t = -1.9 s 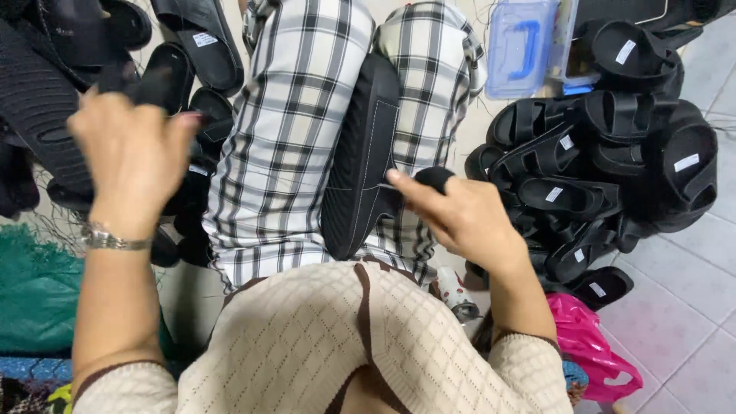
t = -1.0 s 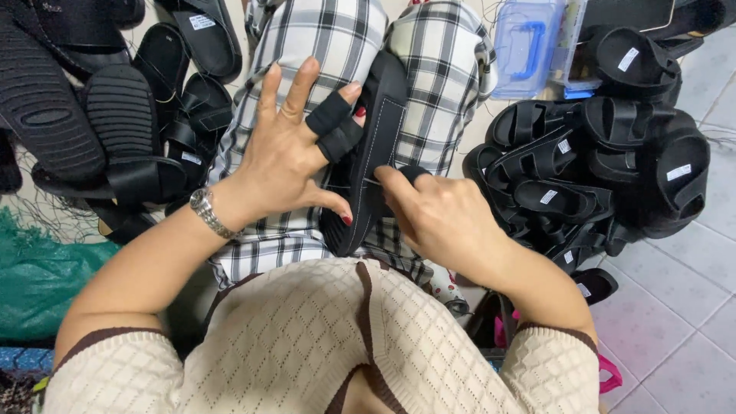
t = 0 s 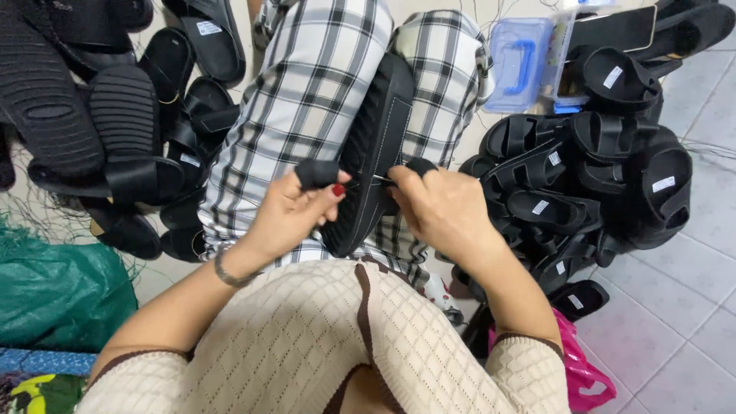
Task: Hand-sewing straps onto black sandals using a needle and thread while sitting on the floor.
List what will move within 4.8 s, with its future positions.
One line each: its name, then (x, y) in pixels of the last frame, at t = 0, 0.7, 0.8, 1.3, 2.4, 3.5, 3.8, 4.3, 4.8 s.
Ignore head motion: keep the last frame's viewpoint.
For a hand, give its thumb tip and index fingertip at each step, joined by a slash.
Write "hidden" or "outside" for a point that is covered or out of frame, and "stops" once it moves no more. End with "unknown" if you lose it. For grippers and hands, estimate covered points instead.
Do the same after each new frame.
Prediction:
wooden-handled sewing awl: (393, 182) (451, 227) (442, 220) (397, 189) (386, 182) (433, 219) (457, 207) (404, 208) (438, 200)
sewing thread: (348, 184) (385, 192) (385, 186) (348, 187) (345, 198) (384, 192) (392, 191) (381, 184) (385, 181)
left hand: (341, 192)/(347, 176) (370, 227)/(353, 195) (353, 221)/(343, 181) (343, 216)/(360, 107) (326, 215)/(331, 204) (357, 217)/(342, 169) (377, 222)/(368, 149) (355, 189)/(351, 166) (333, 182)/(318, 167)
right hand: (396, 192)/(392, 169) (461, 244)/(425, 201) (447, 237)/(426, 199) (412, 208)/(386, 174) (396, 200)/(390, 184) (410, 215)/(408, 195) (428, 228)/(427, 226) (411, 193)/(413, 196) (430, 194)/(438, 158)

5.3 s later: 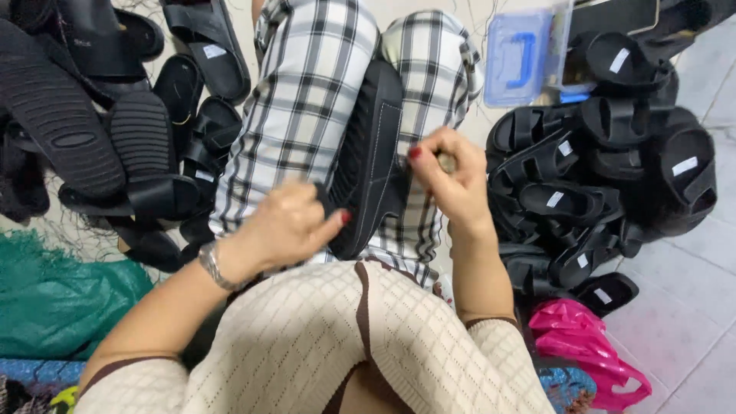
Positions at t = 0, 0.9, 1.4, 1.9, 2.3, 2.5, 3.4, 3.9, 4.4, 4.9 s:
wooden-handled sewing awl: (444, 163) (392, 188) (390, 187) (371, 182) (384, 186) (386, 186) (377, 181) (379, 180) (417, 215) (397, 195)
sewing thread: (377, 181) (342, 189) (340, 188) (336, 188) (342, 189) (342, 189) (337, 185) (347, 179) (364, 186) (362, 181)
left hand: (345, 217)/(307, 226) (344, 221)/(358, 115) (349, 222)/(364, 117) (356, 223)/(361, 120) (362, 225)/(357, 118) (359, 230)/(360, 120) (352, 220)/(351, 127) (345, 200)/(342, 180) (346, 218)/(323, 153) (334, 187)/(329, 162)
right hand: (410, 152)/(413, 161) (408, 199)/(378, 175) (413, 206)/(380, 173) (387, 195)/(377, 171) (405, 196)/(379, 170) (409, 205)/(381, 172) (378, 187)/(376, 171) (385, 186)/(379, 178) (391, 214)/(388, 198) (413, 184)/(398, 169)

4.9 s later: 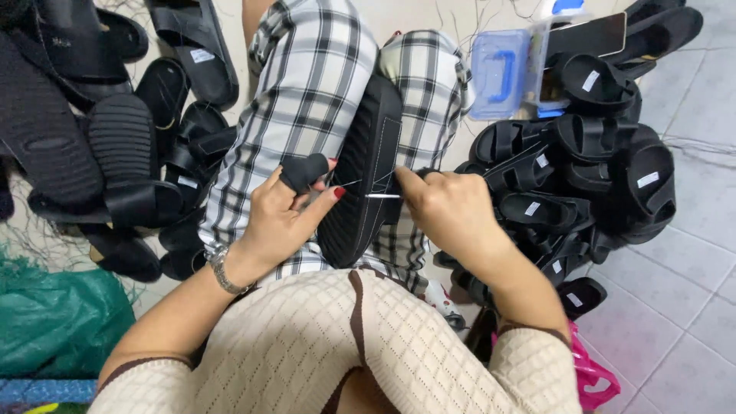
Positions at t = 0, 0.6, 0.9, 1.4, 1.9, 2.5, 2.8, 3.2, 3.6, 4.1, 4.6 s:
wooden-handled sewing awl: (401, 198) (436, 190) (475, 185) (486, 168) (396, 185) (391, 176) (388, 171) (389, 178) (432, 210) (423, 195) (450, 218)
sewing thread: (368, 183) (379, 179) (383, 186) (376, 183) (347, 179) (346, 178) (352, 183) (357, 171) (382, 179) (381, 183) (388, 187)
left hand: (340, 188)/(336, 162) (332, 202)/(296, 206) (353, 191)/(349, 164) (250, 159)/(244, 178) (349, 212)/(364, 100) (364, 211)/(378, 109) (333, 209)/(353, 189) (376, 207)/(353, 179) (352, 206)/(321, 135) (369, 209)/(359, 148) (373, 210)/(361, 155)
right hand: (417, 187)/(403, 172) (410, 193)/(425, 168) (447, 194)/(436, 202) (462, 160)/(455, 127) (415, 198)/(387, 169) (399, 192)/(382, 161) (396, 183)/(394, 172) (401, 187)/(388, 168) (401, 203)/(406, 181) (388, 196)/(394, 182) (436, 222)/(432, 214)

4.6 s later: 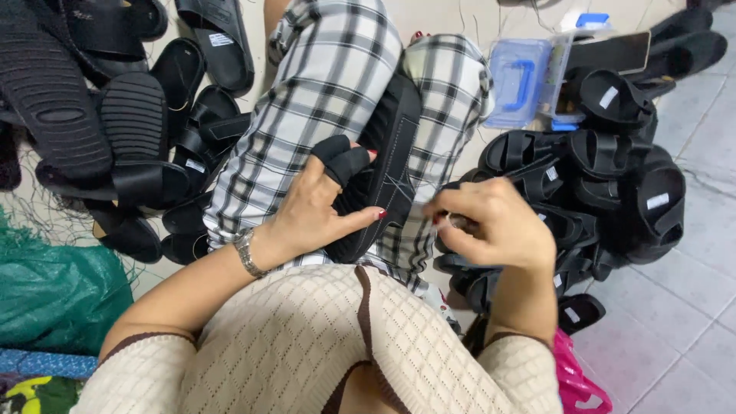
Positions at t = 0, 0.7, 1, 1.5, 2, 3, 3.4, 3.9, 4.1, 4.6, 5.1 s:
wooden-handled sewing awl: (455, 221) (429, 193) (465, 183) (493, 152) (410, 177) (407, 179) (406, 176) (427, 183) (424, 176) (433, 172) (398, 160)
sewing thread: (397, 186) (389, 171) (394, 172) (385, 172) (359, 172) (358, 175) (357, 173) (355, 174) (362, 172) (354, 167) (366, 159)
left hand: (380, 209)/(372, 154) (361, 185)/(347, 164) (360, 189)/(376, 168) (268, 174)/(261, 193) (363, 202)/(389, 90) (371, 206)/(391, 101) (369, 206)/(390, 109) (337, 186)/(325, 170) (324, 204)/(338, 191) (319, 195)/(323, 181) (366, 192)/(368, 171)
right hand: (443, 224)/(439, 216) (404, 192)/(417, 151) (443, 189)/(439, 198) (465, 148)/(470, 126) (426, 191)/(402, 162) (429, 197)/(399, 160) (430, 194)/(398, 160) (470, 151)/(478, 154) (447, 164)/(451, 136) (499, 182)/(505, 169) (401, 172)/(399, 148)

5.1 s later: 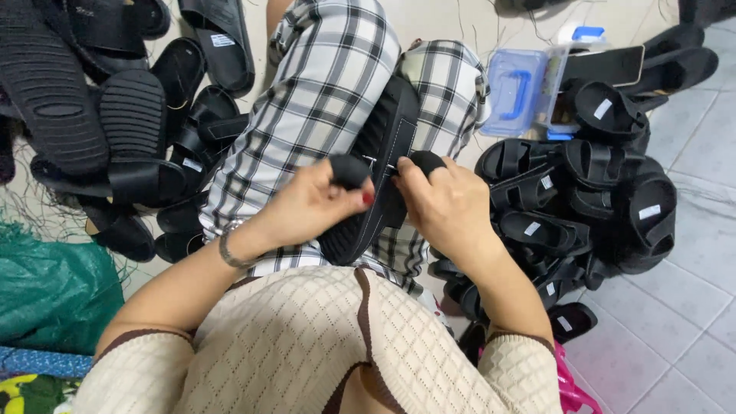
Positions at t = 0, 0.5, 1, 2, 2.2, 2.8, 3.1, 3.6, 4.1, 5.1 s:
wooden-handled sewing awl: (399, 170) (465, 238) (462, 211) (440, 197) (449, 200) (452, 165) (496, 165) (410, 184) (404, 186) (402, 168)
sewing thread: (368, 168) (389, 179) (399, 180) (392, 167) (395, 170) (400, 167) (384, 165) (363, 175) (360, 179) (370, 170)
left hand: (367, 200)/(369, 180) (361, 207)/(347, 150) (382, 202)/(373, 145) (352, 189)/(327, 184) (350, 230)/(361, 217) (368, 200)/(330, 215) (257, 147)/(220, 172) (364, 212)/(392, 107) (366, 218)/(393, 119) (352, 206)/(362, 193)
right hand: (402, 181)/(401, 158) (435, 234)/(451, 198) (448, 212)/(440, 203) (419, 194)/(431, 173) (412, 203)/(423, 172) (431, 143)/(428, 156) (483, 175)/(482, 141) (424, 198)/(403, 168) (427, 209)/(402, 167) (405, 181)/(408, 167)

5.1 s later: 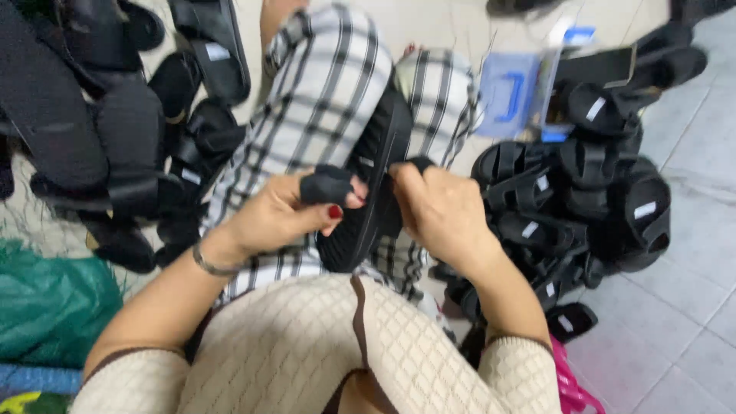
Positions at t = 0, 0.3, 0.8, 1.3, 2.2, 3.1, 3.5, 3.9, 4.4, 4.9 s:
black sandal with white stitching: (369, 179) (369, 179) (369, 179) (369, 179) (369, 179) (369, 179) (380, 171) (386, 126) (384, 141) (374, 143)
wooden-handled sewing awl: (393, 171) (389, 178) (445, 209) (431, 233) (465, 215) (457, 151) (411, 125) (410, 109) (410, 101) (395, 82)
sewing thread: (360, 176) (371, 182) (384, 187) (385, 185) (374, 172) (391, 168) hidden hidden hidden hidden
left hand: (343, 212)/(353, 199) (356, 200)/(360, 180) (340, 189)/(334, 145) (345, 183)/(348, 155) unknown
right hand: (397, 185)/(399, 171) (413, 202)/(398, 181) (412, 222)/(415, 220) (424, 233)/(422, 222) (447, 188)/(449, 172) (434, 127)/(427, 139) (379, 117)/(443, 60) (376, 102)/(423, 27) (389, 93)/(448, 34) (375, 75)/(413, 14)

